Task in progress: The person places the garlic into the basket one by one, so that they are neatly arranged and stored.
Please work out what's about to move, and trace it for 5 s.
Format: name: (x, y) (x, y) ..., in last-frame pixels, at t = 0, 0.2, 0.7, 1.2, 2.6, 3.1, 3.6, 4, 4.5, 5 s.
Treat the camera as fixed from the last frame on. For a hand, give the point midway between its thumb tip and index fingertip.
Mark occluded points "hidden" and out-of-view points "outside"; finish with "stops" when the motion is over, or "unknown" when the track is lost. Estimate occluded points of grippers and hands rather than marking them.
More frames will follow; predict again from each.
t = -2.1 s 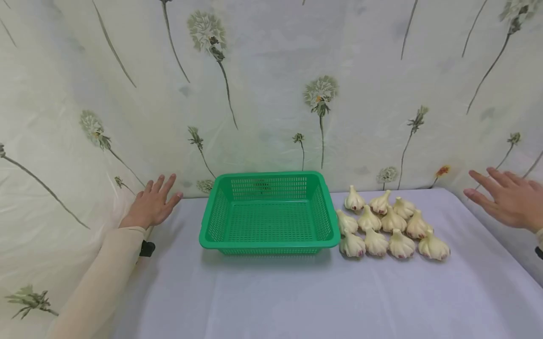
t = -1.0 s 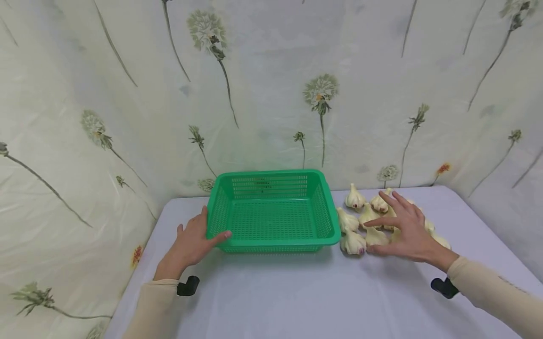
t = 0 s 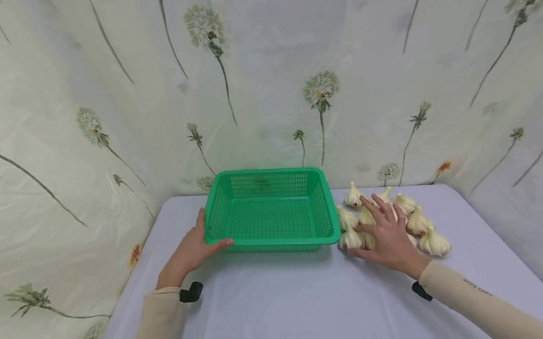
white garlic bulb: (350, 239) (350, 239) (350, 239) (352, 235) (341, 183) (315, 176) (286, 178) (264, 180) (250, 189) (244, 191)
right hand: (359, 238) (359, 237) (356, 239) (359, 234) (352, 183) (326, 176) (297, 177) (275, 179) (261, 186) (255, 189)

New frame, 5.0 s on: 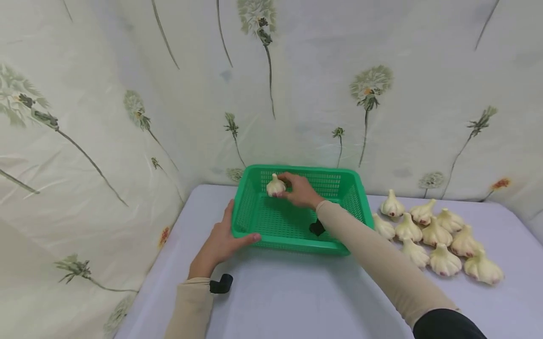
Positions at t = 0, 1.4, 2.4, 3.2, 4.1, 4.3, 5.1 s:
white garlic bulb: (276, 187) (265, 194) stops
right hand: (286, 185) (277, 191) (275, 189) (324, 171) (398, 215) (406, 222) (417, 249)

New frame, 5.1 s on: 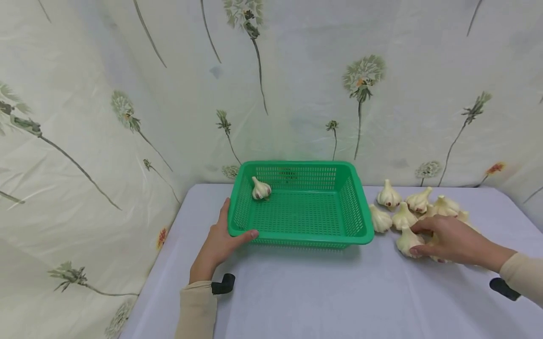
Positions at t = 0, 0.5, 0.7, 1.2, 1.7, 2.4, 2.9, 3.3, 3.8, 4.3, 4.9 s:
white garlic bulb: (409, 243) (409, 243) (411, 244) (412, 244) (406, 238) (386, 203) (346, 173) (317, 167) (294, 172) (287, 181) (282, 189)
right hand: (413, 240) (414, 242) (415, 244) (415, 244) (412, 240) (394, 210) (354, 176) (327, 169) (304, 177) (298, 182) (293, 189)

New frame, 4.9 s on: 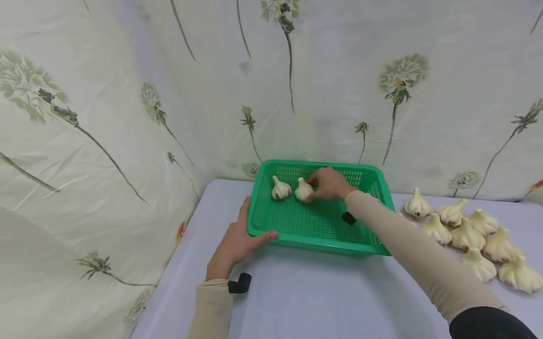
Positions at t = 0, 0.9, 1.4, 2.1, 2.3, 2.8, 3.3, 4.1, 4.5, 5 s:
right hand: (314, 191) (310, 194) (310, 193) (332, 186) (342, 185) (380, 191) (417, 204) (477, 249) (488, 262) (491, 272)

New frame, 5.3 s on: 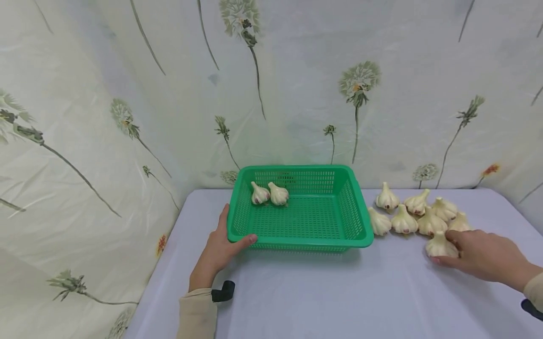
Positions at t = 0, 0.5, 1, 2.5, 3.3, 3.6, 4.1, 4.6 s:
white garlic bulb: (441, 248) (440, 251) (438, 252) (407, 219) (378, 202) (362, 197) (336, 192) (322, 191)
right hand: (445, 251) (443, 250) (439, 249) (412, 220) (382, 205) (367, 200) (342, 195) (330, 194)

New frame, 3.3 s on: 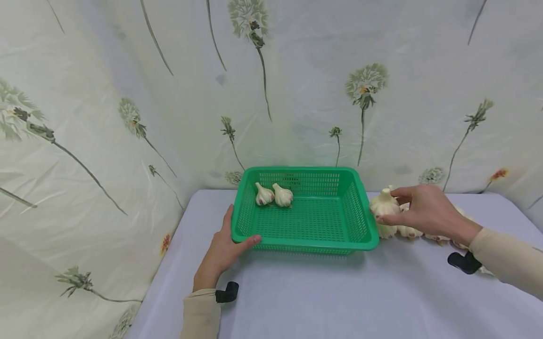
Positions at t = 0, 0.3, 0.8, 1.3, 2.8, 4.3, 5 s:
white garlic bulb: (384, 204) (368, 199) (343, 194) (328, 193) (311, 196) (302, 193) (300, 195)
right hand: (388, 208) (372, 202) (347, 197) (335, 196) (318, 196) (312, 202) (314, 204)

